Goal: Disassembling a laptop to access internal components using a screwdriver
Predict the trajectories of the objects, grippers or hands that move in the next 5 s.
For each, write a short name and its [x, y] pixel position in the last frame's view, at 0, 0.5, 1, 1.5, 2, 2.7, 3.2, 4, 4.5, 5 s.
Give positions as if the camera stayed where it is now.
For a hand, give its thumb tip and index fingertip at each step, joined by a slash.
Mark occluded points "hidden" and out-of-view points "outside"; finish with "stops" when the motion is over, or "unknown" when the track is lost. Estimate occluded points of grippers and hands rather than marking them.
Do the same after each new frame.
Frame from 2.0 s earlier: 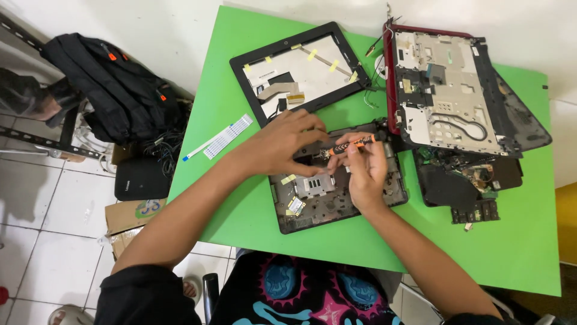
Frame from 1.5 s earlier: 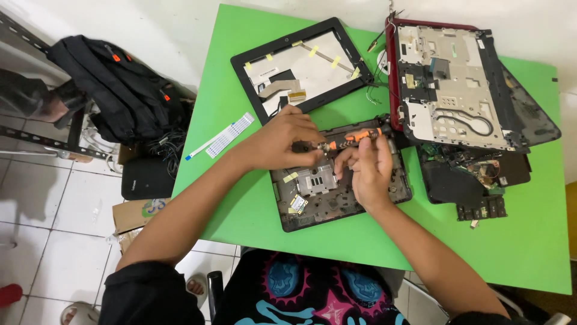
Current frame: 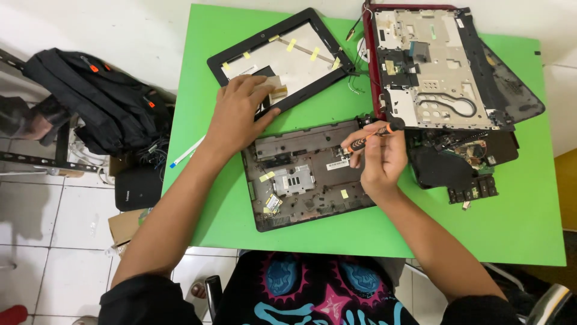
orange and black screwdriver: [368, 140] [363, 138] [385, 134] [433, 126] [428, 128] [341, 156] [384, 158] [377, 151] stops
laptop screen assembly with black bezel: [281, 65] [280, 74] [289, 84] [286, 87] stops
black laptop bottom case: [314, 174] [314, 174] [314, 174] [332, 174] [317, 178] [316, 178] [308, 176] [301, 179] [289, 176] [286, 182]
left hand: [276, 113]/[273, 92] [264, 125]/[268, 105] [277, 125]/[280, 114] [294, 160]/[301, 136] [284, 164]/[285, 143] [289, 163]/[302, 137] [286, 163]/[299, 141] [282, 166]/[299, 141] [275, 164]/[296, 146] [279, 163]/[293, 153]
right hand: [376, 137]/[370, 130] [371, 135]/[362, 128] [388, 136]/[379, 126] [438, 131]/[428, 121] [431, 131]/[421, 121] [334, 163]/[337, 152] [378, 172]/[385, 154] [373, 162]/[380, 148] [375, 158]/[376, 135] [310, 95]/[304, 69]

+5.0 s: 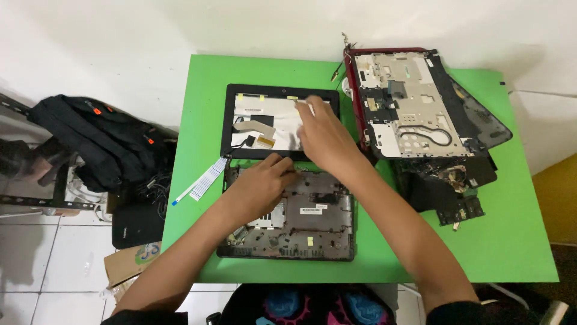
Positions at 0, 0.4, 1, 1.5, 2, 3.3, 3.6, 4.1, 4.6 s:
laptop screen assembly with black bezel: [280, 122] [279, 121] [279, 109] [285, 123] [284, 134] [267, 125] [269, 128] [273, 122] [271, 126]
left hand: [279, 193]/[291, 183] [276, 193]/[284, 186] [267, 192]/[289, 177] [275, 194]/[283, 191] [279, 185]/[286, 187] [301, 187]/[312, 178] [304, 188]/[312, 177] [297, 188]/[313, 178] [302, 185]/[313, 175]
right hand: [304, 129]/[297, 107] [282, 121]/[284, 77] [284, 103]/[287, 64] [289, 120]/[300, 89] [291, 131]/[289, 97] [273, 121]/[278, 93] [274, 126]/[275, 95] [283, 121]/[285, 88] [279, 125]/[283, 95]

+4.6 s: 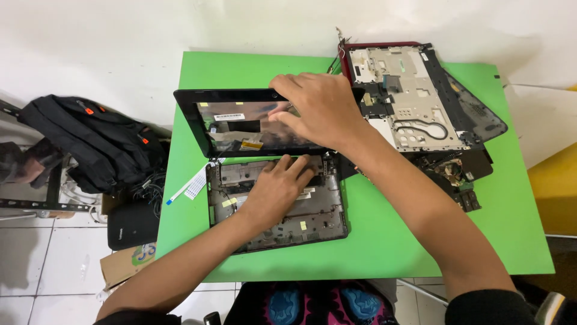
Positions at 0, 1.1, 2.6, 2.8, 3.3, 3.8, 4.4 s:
laptop screen assembly with black bezel: [266, 123] [259, 126] [258, 118] [257, 124] [258, 113] [260, 122] [259, 122]
left hand: [298, 183]/[309, 171] [301, 179]/[311, 168] [286, 184]/[308, 171] stops
right hand: [273, 121]/[277, 90] [277, 121]/[270, 92] [259, 113]/[277, 87] [257, 120]/[275, 96] [259, 108]/[265, 72] [258, 119]/[278, 92] [263, 119]/[279, 91]

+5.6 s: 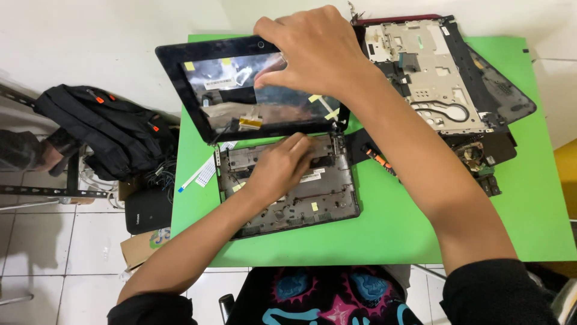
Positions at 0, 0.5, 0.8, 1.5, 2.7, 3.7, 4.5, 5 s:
laptop screen assembly with black bezel: [261, 87] [262, 99] [262, 103] [277, 93] [279, 100] [275, 104] [270, 106] [269, 112]
left hand: [310, 154]/[311, 149] [337, 163]/[341, 153] [335, 167]/[340, 155] [321, 160]/[329, 140] [314, 158]/[318, 137] [235, 165]/[230, 177] [230, 155]/[223, 179] [231, 160]/[225, 178]
right hand: [256, 86]/[272, 40] [253, 97]/[267, 47] [258, 98]/[275, 53] [269, 90]/[294, 56] [272, 96]/[299, 69] [270, 96]/[299, 76] [263, 99]/[295, 76] [260, 108]/[290, 85]

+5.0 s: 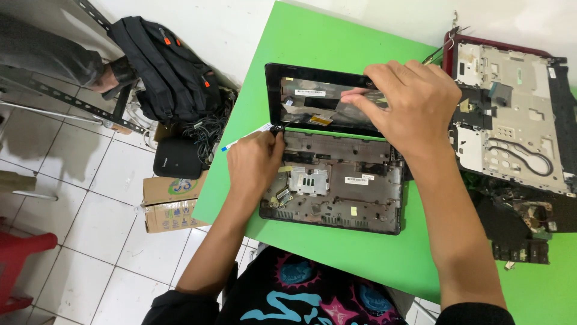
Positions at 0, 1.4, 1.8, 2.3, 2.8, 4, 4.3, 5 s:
laptop screen assembly with black bezel: [339, 102] [340, 101] [340, 101] [348, 95] [355, 85] [357, 71] [347, 89] [353, 92]
left hand: [279, 137]/[267, 153] [276, 131]/[278, 128] [270, 127]/[272, 126] [283, 136]/[284, 130] [277, 130]/[268, 120] [271, 136]/[278, 121] [287, 146]/[296, 138] [324, 170]/[340, 147]
right hand: [332, 95]/[371, 80] [334, 95]/[370, 80] [339, 94]/[374, 80] [348, 88]/[382, 67] [359, 79]/[401, 57] [356, 44]/[358, 10] [362, 59]/[351, 29] [421, 189]/[427, 173]

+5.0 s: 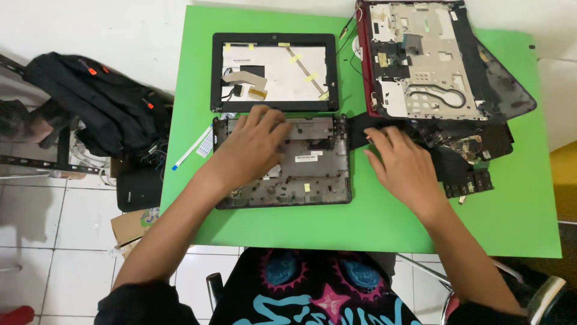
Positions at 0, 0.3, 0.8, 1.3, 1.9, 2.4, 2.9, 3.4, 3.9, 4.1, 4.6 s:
orange and black screwdriver: [371, 140] [380, 151] [395, 152] [370, 164] [392, 168] [386, 163] [382, 161] [385, 158] [389, 158] [419, 158] [493, 133]
black laptop bottom case: [283, 162] [285, 160] [261, 135] [205, 115] [288, 177] [282, 186] [285, 180] stops
small silver screw: hidden hidden [309, 135] [309, 135] [309, 135] [309, 135] [309, 135] [307, 126] [335, 139] [347, 145] [382, 161]
left hand: [276, 157]/[284, 132] [297, 142]/[300, 115] [261, 107]/[269, 90] [260, 68]/[280, 67] [322, 161]/[323, 132] [309, 170]/[310, 148] [303, 135]/[301, 131] [301, 127]/[295, 123] [310, 136]/[314, 134] [339, 155]/[343, 156] [374, 163]/[374, 165]
right hand: [369, 151]/[370, 135] [368, 152]/[370, 138] [376, 149]/[381, 137] [374, 152]/[377, 138] [386, 147]/[392, 135] [372, 152]/[377, 138] [368, 153]/[372, 139] [377, 149]/[380, 134] [381, 137]/[379, 124] [398, 137]/[401, 122] [400, 138]/[403, 124]

